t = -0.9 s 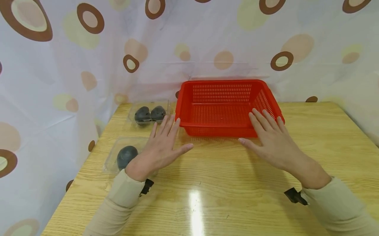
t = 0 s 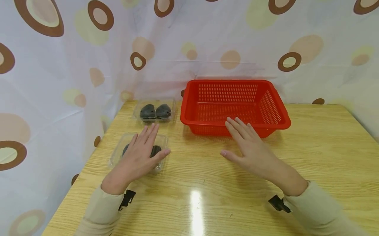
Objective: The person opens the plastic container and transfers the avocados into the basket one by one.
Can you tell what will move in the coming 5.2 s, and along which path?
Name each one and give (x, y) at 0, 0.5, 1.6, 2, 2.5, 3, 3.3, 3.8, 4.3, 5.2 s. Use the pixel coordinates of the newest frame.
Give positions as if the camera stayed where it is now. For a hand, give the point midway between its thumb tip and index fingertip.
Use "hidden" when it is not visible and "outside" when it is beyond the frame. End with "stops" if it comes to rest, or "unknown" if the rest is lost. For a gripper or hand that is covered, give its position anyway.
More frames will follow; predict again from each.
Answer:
clear plastic clamshell container: (139, 152) (139, 152) (140, 152) (142, 152) (154, 151) (163, 154) (170, 154) (183, 155) (198, 155) (221, 155)
dark avocado: (156, 153) (156, 153) (156, 153) (156, 153) (159, 157) (170, 157) (177, 158) (192, 159) (205, 159) (229, 158)
dark avocado: (127, 151) (127, 151) (127, 151) (127, 151) (147, 152) (155, 154) (163, 155) (176, 156) (189, 156) (212, 155)
left hand: (170, 136) (157, 137) (145, 144) (146, 144) (156, 145) (167, 147) (173, 148) (186, 150) (198, 151) (221, 152)
right hand: (226, 136) (203, 145) (159, 153) (155, 152) unknown

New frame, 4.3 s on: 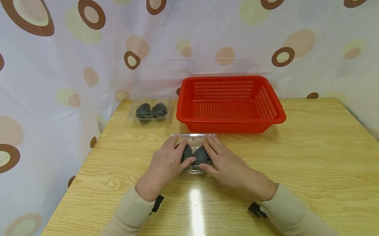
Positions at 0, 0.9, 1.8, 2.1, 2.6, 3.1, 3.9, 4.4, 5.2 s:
clear plastic clamshell container: (194, 153) (216, 152) (229, 153) stops
dark avocado: (202, 156) (226, 155) (239, 155) stops
dark avocado: (186, 154) (209, 151) (223, 152) (219, 152) (213, 151) stops
left hand: (195, 149) (217, 149) (230, 159) (233, 161) (235, 159) (233, 157) (235, 154) stops
right hand: (205, 152) (228, 150) (241, 149) (248, 141) (261, 144) (261, 151) stops

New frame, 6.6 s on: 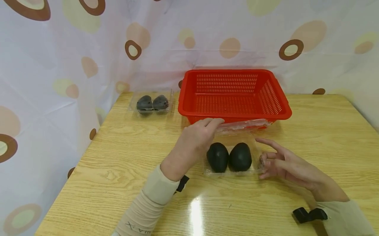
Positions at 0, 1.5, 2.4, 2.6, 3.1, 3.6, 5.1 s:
left hand: (222, 126) (218, 152) (216, 158) stops
right hand: (262, 150) (263, 164) (254, 150) (248, 151) (234, 160) (230, 158) (231, 153)

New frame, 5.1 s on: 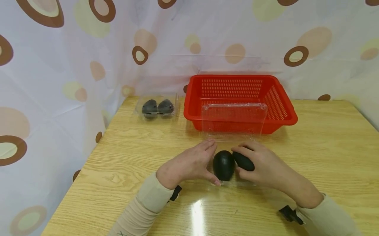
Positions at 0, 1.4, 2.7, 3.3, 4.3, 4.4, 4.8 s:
dark avocado: (244, 161) (269, 155) (288, 121) (280, 105) (266, 107) (265, 107) (263, 109)
right hand: (236, 158) (258, 152) (277, 120) (269, 105) (259, 109) (259, 108) (259, 114)

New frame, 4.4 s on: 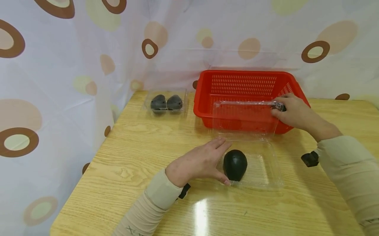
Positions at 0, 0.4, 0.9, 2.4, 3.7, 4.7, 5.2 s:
dark avocado: (280, 106) (277, 107) (272, 113) (277, 114) stops
right hand: (273, 107) (272, 113) (268, 113) (292, 100) (270, 123) (243, 149) (238, 159)

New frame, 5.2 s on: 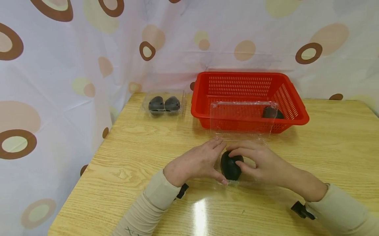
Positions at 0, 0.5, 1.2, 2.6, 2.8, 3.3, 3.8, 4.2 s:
dark avocado: (232, 165) (232, 164) (232, 164) (230, 164) (230, 164) (234, 163) (238, 163) (239, 164)
right hand: (235, 159) (235, 162) (234, 162) (226, 161) (227, 161) (229, 161) (232, 162) (233, 163)

